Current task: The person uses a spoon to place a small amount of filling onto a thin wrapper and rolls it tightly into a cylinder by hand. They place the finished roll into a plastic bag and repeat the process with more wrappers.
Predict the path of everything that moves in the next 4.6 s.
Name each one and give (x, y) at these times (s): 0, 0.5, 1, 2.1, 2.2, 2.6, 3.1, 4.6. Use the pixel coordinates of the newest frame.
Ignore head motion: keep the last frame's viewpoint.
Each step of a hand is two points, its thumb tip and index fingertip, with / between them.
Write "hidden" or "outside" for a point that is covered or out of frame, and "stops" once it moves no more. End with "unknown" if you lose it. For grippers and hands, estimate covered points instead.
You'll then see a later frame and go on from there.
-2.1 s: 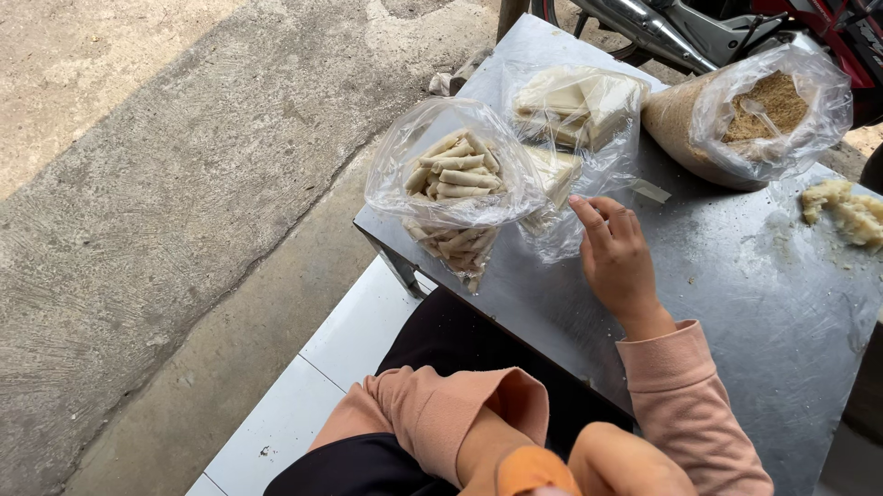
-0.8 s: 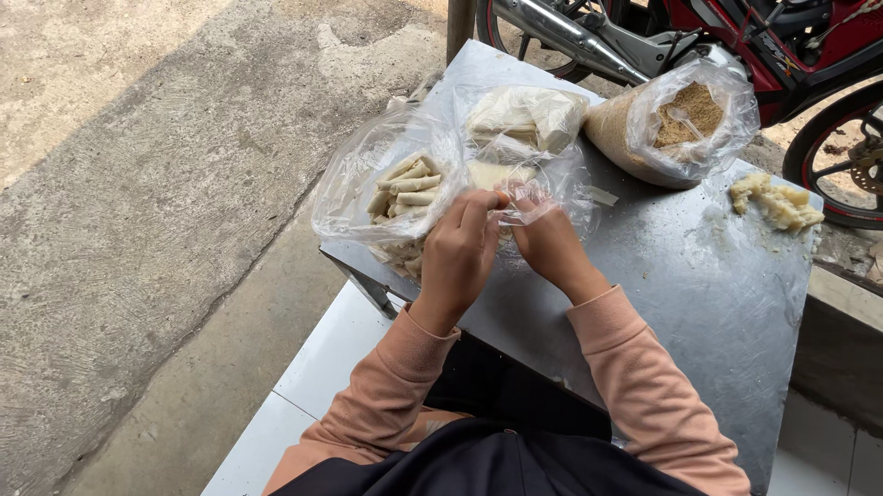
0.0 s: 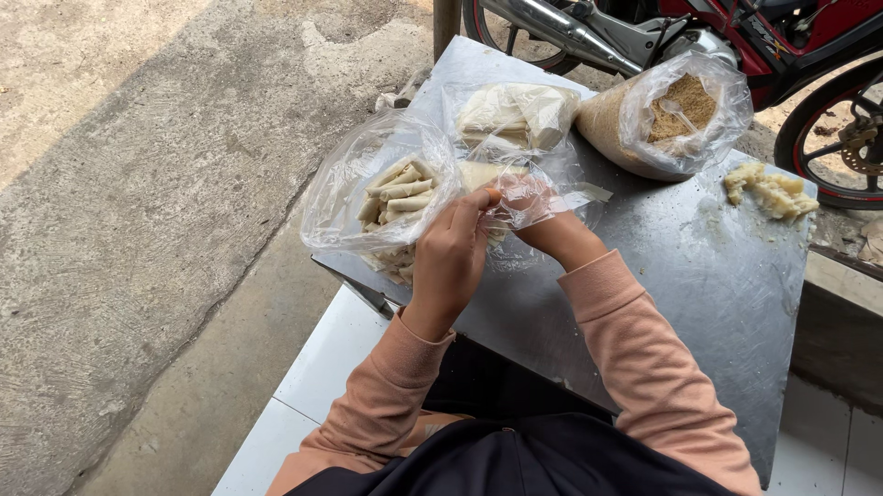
clear plastic bag of finished rolls: (384, 197) (384, 197) (384, 197) (402, 207) (411, 205) (452, 192) (517, 176) (501, 175)
clear plastic bag of wrappers: (516, 158) (513, 161) (523, 103) stops
stack of triangular wrappers: (483, 176) (490, 190) (656, 250) (663, 246) (665, 246) (668, 246) (668, 244) (612, 265)
left hand: (487, 217)/(493, 191) (485, 206)/(485, 188) (536, 338)/(527, 293) (401, 215)/(305, 180) (384, 200)/(344, 165) (413, 124)/(402, 89) (498, 96)/(513, 66) (579, 221)/(654, 260)
right hand: (496, 204)/(487, 198) (510, 200)/(510, 186) (714, 240)/(712, 210) (709, 241)/(709, 217) (710, 241)/(711, 219) (711, 241)/(713, 219) (710, 240)/(713, 219) (647, 304)/(642, 277)

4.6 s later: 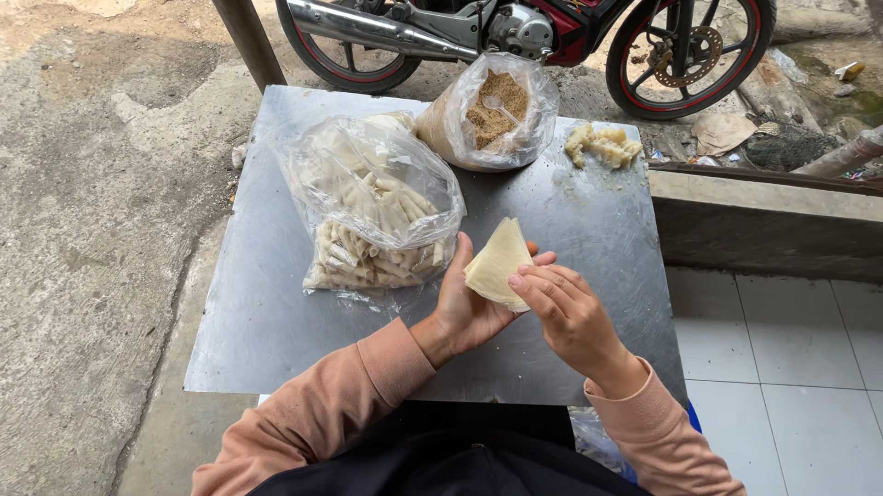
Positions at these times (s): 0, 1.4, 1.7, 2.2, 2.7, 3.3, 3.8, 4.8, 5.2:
stack of triangular wrappers: (499, 266) (497, 243) (498, 245) (503, 250) (504, 252) (502, 251) (500, 248) (494, 243) (492, 245)
single thin triangular wrapper: hidden hidden hidden (513, 228) (598, 174) (563, 182) stops
left hand: (458, 234)/(534, 244) (476, 220)/(519, 227) (498, 234)/(521, 227) (497, 238)/(518, 243) (496, 236)/(519, 229) (496, 234)/(519, 228) (475, 217)/(520, 228) (459, 216)/(517, 231) (458, 217)/(518, 234)
right hand: (540, 290)/(523, 275) (511, 256)/(513, 254) (511, 250)/(506, 242) (525, 236)/(520, 233) (604, 175)/(597, 167) (564, 203)/(556, 196) (517, 247)/(521, 219) (513, 271)/(503, 255) (510, 272)/(503, 257)

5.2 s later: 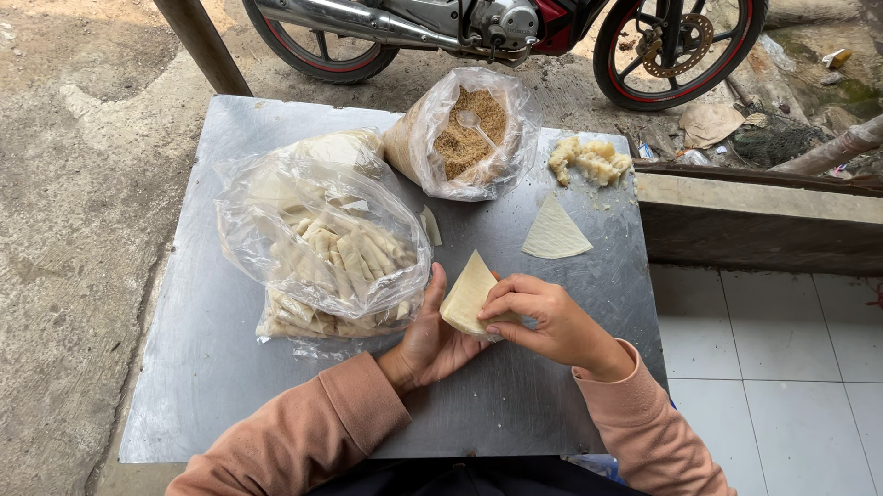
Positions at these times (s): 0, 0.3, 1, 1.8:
stack of triangular wrappers: (470, 299) (471, 300) (487, 313) (483, 304)
left hand: (432, 264)/(501, 281) (436, 266)/(503, 282) (470, 283)/(514, 288) (480, 292)/(503, 270)
right hand: (491, 334)/(482, 318) (485, 332)/(478, 314) (501, 293)/(483, 281) (500, 288)/(505, 273)

